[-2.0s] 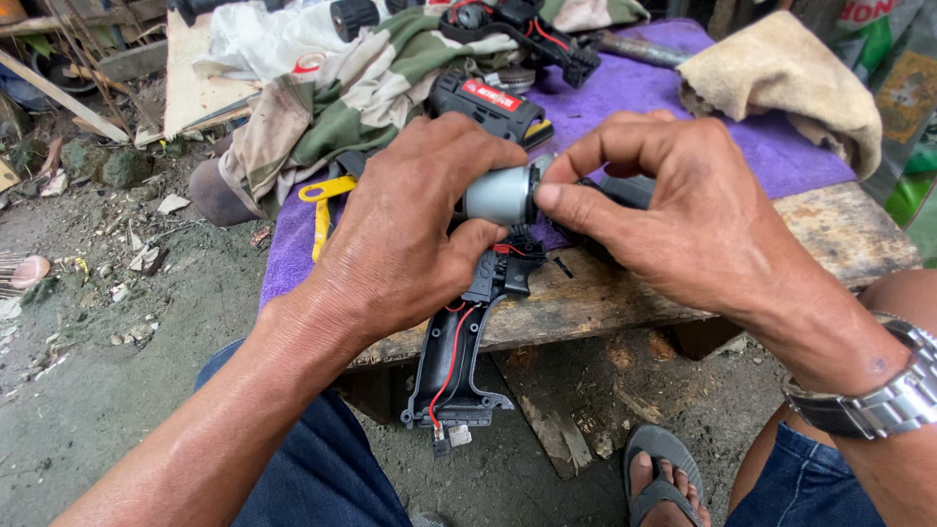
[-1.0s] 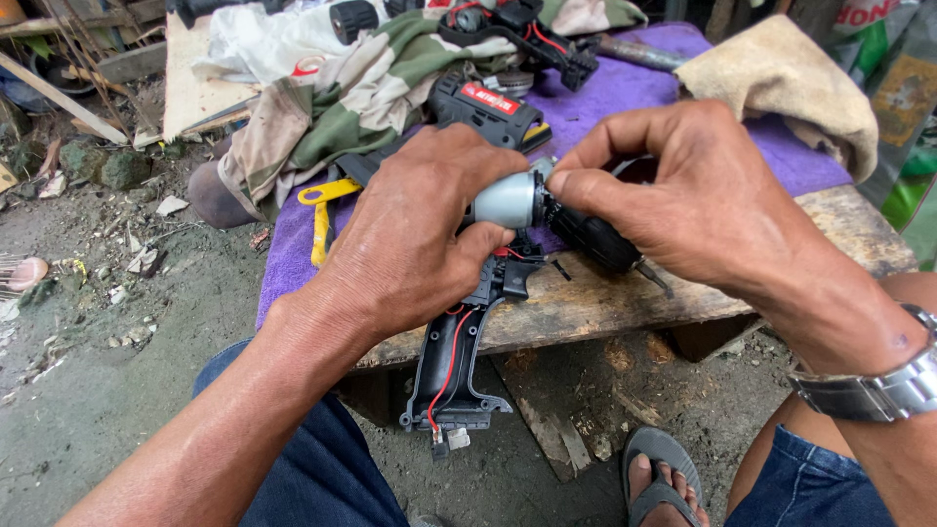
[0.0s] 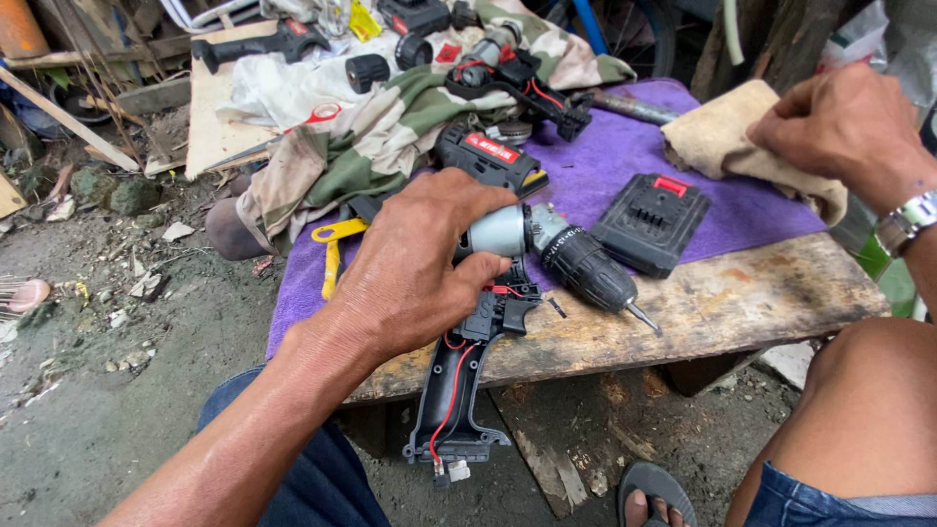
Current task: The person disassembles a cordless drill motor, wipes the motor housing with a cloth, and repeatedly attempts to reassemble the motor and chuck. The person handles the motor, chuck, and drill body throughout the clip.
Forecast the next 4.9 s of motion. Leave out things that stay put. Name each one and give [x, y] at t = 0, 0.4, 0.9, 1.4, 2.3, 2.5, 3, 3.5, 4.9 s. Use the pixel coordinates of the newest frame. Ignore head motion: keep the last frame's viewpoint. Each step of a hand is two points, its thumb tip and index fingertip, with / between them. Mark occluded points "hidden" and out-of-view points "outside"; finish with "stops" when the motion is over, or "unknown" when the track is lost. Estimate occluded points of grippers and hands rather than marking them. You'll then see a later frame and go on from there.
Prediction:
silver cylindrical drill motor: [496, 231] [487, 231] [492, 222] [488, 217] [499, 215] [501, 209] [506, 217] [503, 220] [514, 204]
beige wiping cloth: [742, 139] [750, 150] outside outside [691, 334] [645, 322] [633, 330] [631, 334] [591, 328]
left hand: [501, 266]/[509, 207] [494, 264]/[504, 201] [501, 252]/[502, 187] [494, 252]/[498, 184] [507, 256]/[522, 190] [508, 249]/[536, 183] [512, 255]/[535, 195] [510, 250]/[535, 207] [520, 225]/[549, 219]
right hand: [751, 134]/[782, 126] [778, 134]/[799, 121] outside outside [704, 246]/[675, 203] [641, 234]/[637, 171] [597, 214]/[581, 209] [563, 221]/[550, 176] [560, 209]/[551, 207]

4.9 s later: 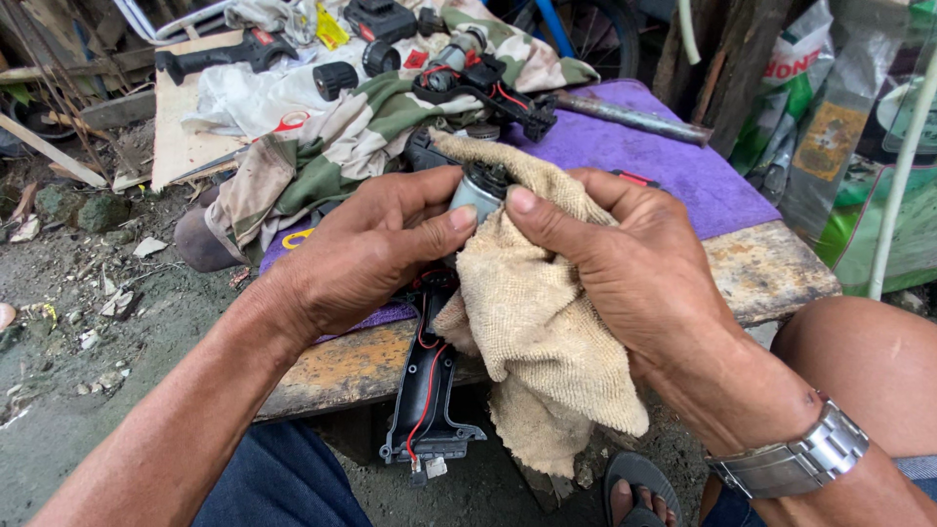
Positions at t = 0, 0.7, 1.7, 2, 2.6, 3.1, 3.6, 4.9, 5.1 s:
silver cylindrical drill motor: [476, 199] [475, 194] [470, 200] [472, 203] [461, 211] [473, 220] [480, 207] [471, 211] [469, 206]
beige wiping cloth: [542, 310] [538, 308] [555, 296] [542, 306] [563, 314] [555, 318] [554, 324] [640, 315] [732, 255]
left hand: [480, 219]/[511, 213] [472, 211]/[505, 212] [472, 209]/[507, 196] [474, 212]/[505, 186] [444, 196]/[490, 191] [466, 204]/[505, 220] [493, 222]/[502, 182] [495, 253]/[493, 178] [493, 249]/[485, 170]
right hand: [519, 202]/[512, 201] [520, 201]/[516, 189] [574, 164]/[537, 170] [565, 173]/[539, 188] [564, 175]/[548, 177] [545, 188]/[527, 203] [563, 187]/[549, 199] [639, 148]/[613, 174] [750, 40]/[705, 77]

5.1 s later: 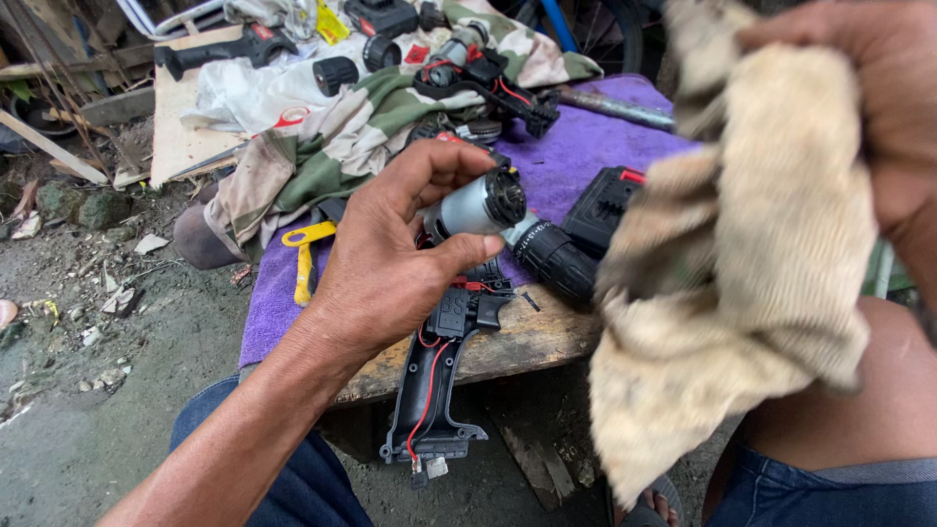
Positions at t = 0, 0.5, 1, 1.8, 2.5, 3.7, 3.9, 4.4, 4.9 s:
silver cylindrical drill motor: [474, 206] [463, 203] [454, 215] [464, 227] [469, 232] [445, 229] stops
beige wiping cloth: [739, 256] [759, 205] [736, 236] [731, 207] stops
black drill chuck with grey gearbox: [549, 252] [549, 252] [549, 252] [549, 252] [549, 252] [532, 244] [535, 243] [538, 239] [540, 231]
left hand: [498, 250]/[490, 170] [486, 243]/[477, 161] [479, 246]/[468, 177] [475, 255]/[476, 191] [474, 261]/[487, 199] [459, 257]/[457, 192] stops
right hand: [759, 40]/[713, 77] [735, 25]/[734, 21] [645, 118]/[689, 44] [517, 219]/[525, 218] [524, 229]/[529, 225] [506, 269]/[552, 235] [510, 269]/[557, 230] [516, 263]/[554, 221] [513, 254]/[537, 200]

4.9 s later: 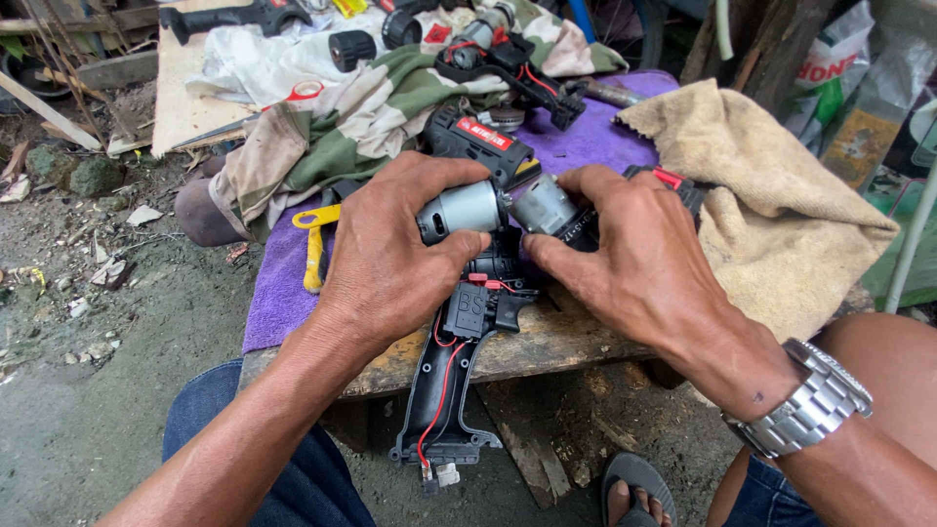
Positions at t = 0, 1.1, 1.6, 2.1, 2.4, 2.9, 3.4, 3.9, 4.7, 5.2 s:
silver cylindrical drill motor: [460, 212] [468, 223] [477, 221] [483, 224] [481, 225] [487, 231] [488, 232] [486, 230] [485, 227] [472, 218]
black drill chuck with grey gearbox: [571, 222] [582, 238] [589, 235] [593, 235] [593, 235] [594, 241] stops
left hand: [476, 245]/[475, 177] [485, 260]/[496, 191] [480, 257]/[500, 171] [477, 252]/[502, 164] [483, 257]/[497, 183] [492, 269]/[505, 201] [494, 271]/[510, 208] [494, 270]/[507, 204] [494, 268]/[505, 197] [492, 257]/[502, 180]
right hand: [534, 244]/[562, 189] [539, 279]/[539, 209] [552, 283]/[547, 208] [565, 278]/[556, 199] [560, 283]/[547, 208] [563, 289]/[551, 214] [569, 288]/[554, 215] [568, 288]/[559, 213] stops

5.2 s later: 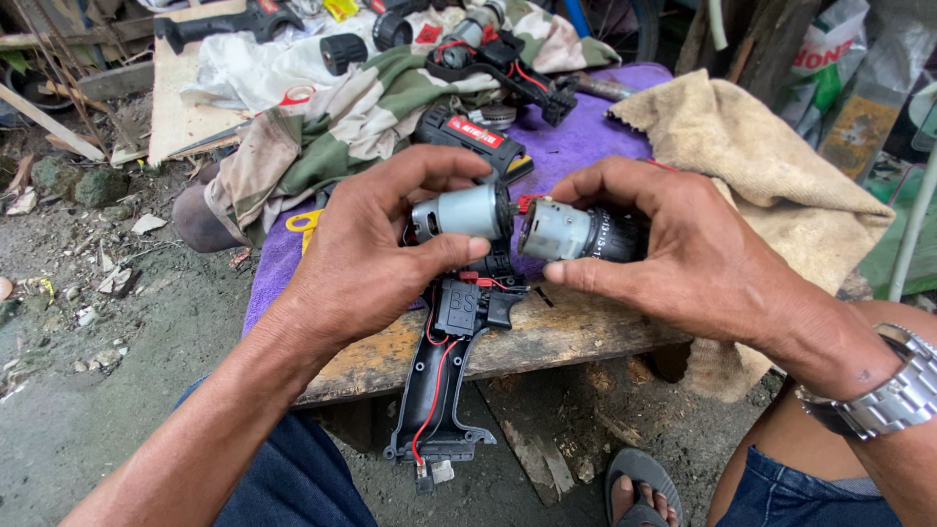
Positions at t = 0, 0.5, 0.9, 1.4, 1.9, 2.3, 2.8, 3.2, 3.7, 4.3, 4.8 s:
silver cylindrical drill motor: [461, 215] [455, 191] [458, 178] [449, 177] [450, 186] [451, 190] [459, 189] [462, 198] [465, 207] [462, 226] [470, 238]
black drill chuck with grey gearbox: [591, 234] [587, 237] [589, 235] [589, 234] [587, 233] [586, 227] [592, 227] [591, 222] [596, 223] [585, 239] [578, 247]
left hand: [483, 254]/[489, 176] [479, 222]/[485, 144] [461, 195]/[463, 127] [443, 172]/[448, 121] [444, 198]/[448, 129] [442, 209]/[450, 135] [454, 212]/[465, 131] [473, 232]/[477, 149] [478, 249]/[489, 167] [480, 256]/[503, 196] [485, 266]/[483, 215]
right hand: [556, 282]/[555, 208] [550, 279]/[551, 209] [551, 280]/[554, 208] [552, 276]/[555, 209] [551, 277]/[546, 201] [552, 278]/[537, 194] [563, 256]/[543, 189] [566, 254]/[549, 187] [568, 256]/[552, 190] [556, 279]/[534, 215] [538, 289]/[520, 230]

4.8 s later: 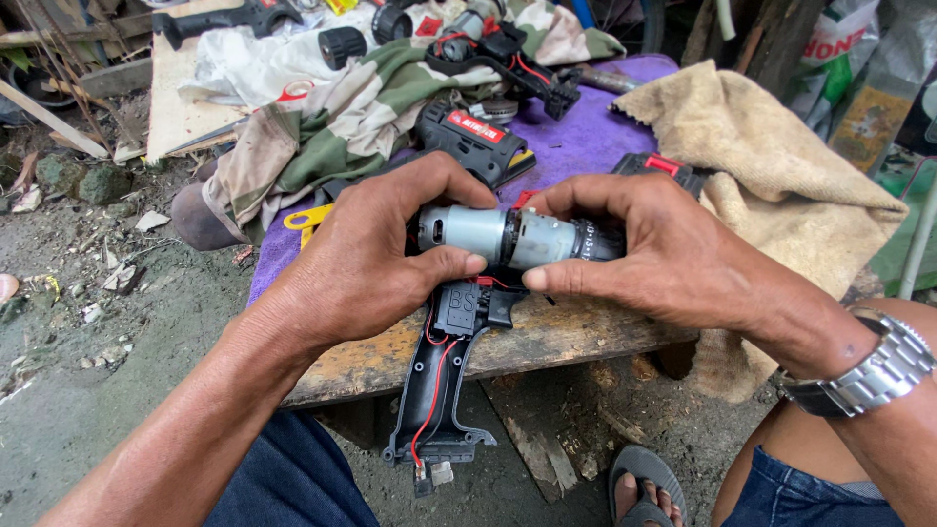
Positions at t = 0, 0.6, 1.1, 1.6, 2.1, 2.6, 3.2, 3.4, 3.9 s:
silver cylindrical drill motor: [467, 234] [477, 237] [475, 236] [480, 236] [484, 236] [490, 237] [490, 234] [486, 230] [490, 225]
left hand: [482, 263]/[480, 211] [492, 269]/[510, 208] [490, 268]/[506, 211] [487, 267]/[511, 209] [490, 263]/[511, 211] [484, 263]/[516, 215] [488, 263]/[511, 215] [495, 261]/[513, 213] [498, 252]/[508, 212]

